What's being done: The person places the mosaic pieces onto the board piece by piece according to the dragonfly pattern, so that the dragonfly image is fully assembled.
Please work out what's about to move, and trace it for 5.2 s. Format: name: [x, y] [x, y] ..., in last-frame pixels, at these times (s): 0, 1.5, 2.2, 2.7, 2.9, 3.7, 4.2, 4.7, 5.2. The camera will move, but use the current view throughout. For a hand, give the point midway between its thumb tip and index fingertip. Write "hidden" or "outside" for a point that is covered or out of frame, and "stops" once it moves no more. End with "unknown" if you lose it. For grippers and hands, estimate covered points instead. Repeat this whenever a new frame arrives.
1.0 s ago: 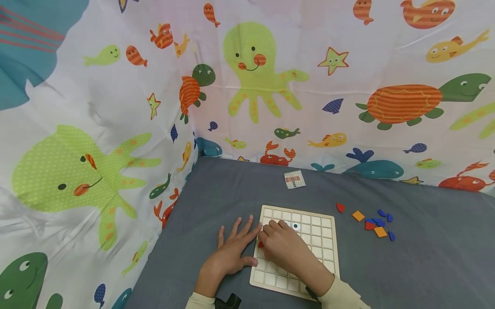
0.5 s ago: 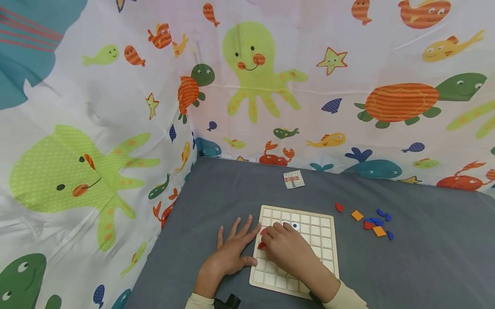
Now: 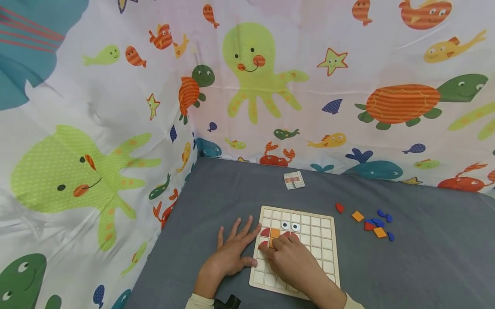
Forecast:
orange square tile: [358, 216] [358, 216] [358, 216] [358, 216] [358, 216] [356, 216] [353, 213] [351, 211] [331, 215]
right hand: [267, 252] [286, 252] [318, 241] [344, 225] [349, 222] [357, 217] [358, 216] [350, 213] [331, 216]

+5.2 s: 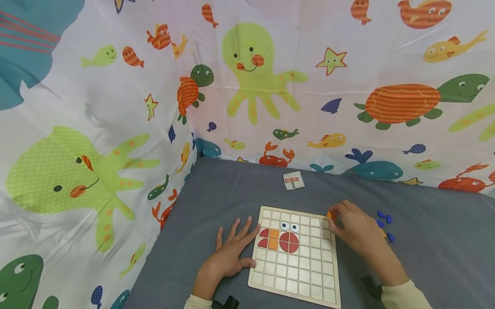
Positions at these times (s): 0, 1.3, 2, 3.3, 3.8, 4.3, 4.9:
orange square tile: [330, 215] [305, 238] stops
right hand: [330, 217] [305, 238] [304, 240] [304, 241] [320, 228] [366, 230] [366, 230]

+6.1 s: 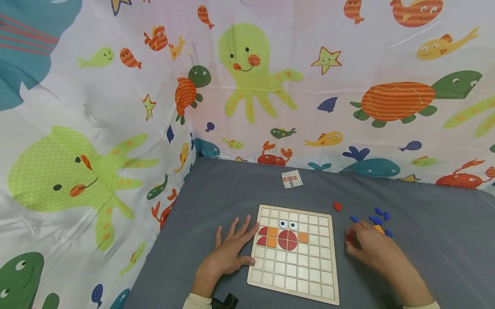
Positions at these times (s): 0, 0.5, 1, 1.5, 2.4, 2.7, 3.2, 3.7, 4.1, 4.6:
red quarter-circle tile: [350, 238] [327, 240] [315, 238] stops
right hand: [347, 241] [326, 241] [314, 239] [312, 239] [311, 240] [311, 240] [311, 240] [337, 226] [365, 227] [376, 231]

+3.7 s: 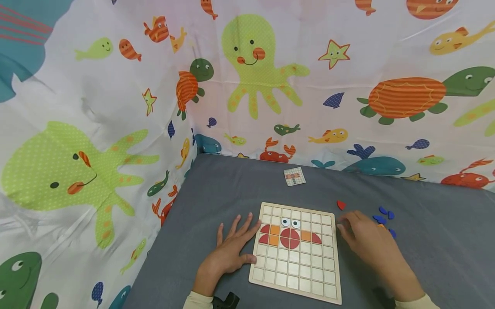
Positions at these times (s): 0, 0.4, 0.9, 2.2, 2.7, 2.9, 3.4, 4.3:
orange square tile: [381, 229] [381, 229] [380, 229] [349, 228] [326, 233] [318, 237] [310, 245] [306, 248]
right hand: [341, 225] [369, 226] [380, 230] [348, 229] [325, 235] [318, 238] [309, 246] [307, 252]

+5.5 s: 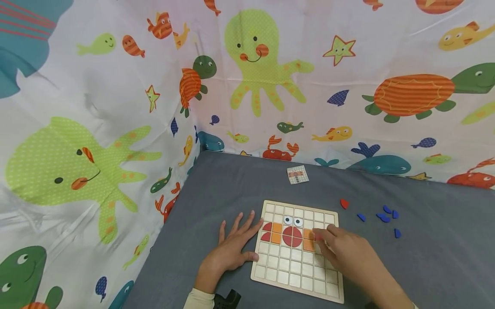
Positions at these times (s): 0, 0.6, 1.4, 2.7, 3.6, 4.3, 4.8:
red quarter-circle tile: [344, 203] [344, 203] [342, 203] [345, 218] [351, 227] [329, 246] [326, 248]
right hand: [317, 238] [344, 215] [342, 206] [341, 218] [347, 228] [328, 247] [324, 250]

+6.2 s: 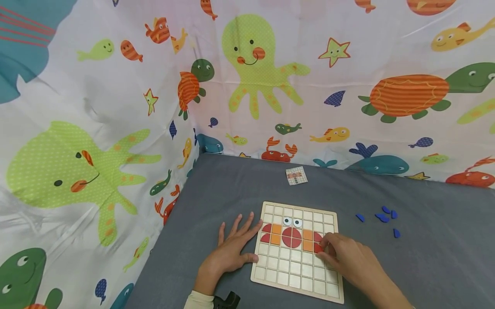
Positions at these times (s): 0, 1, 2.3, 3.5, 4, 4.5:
right hand: [320, 252] [314, 254] [343, 238] [365, 220] [360, 219] [358, 221]

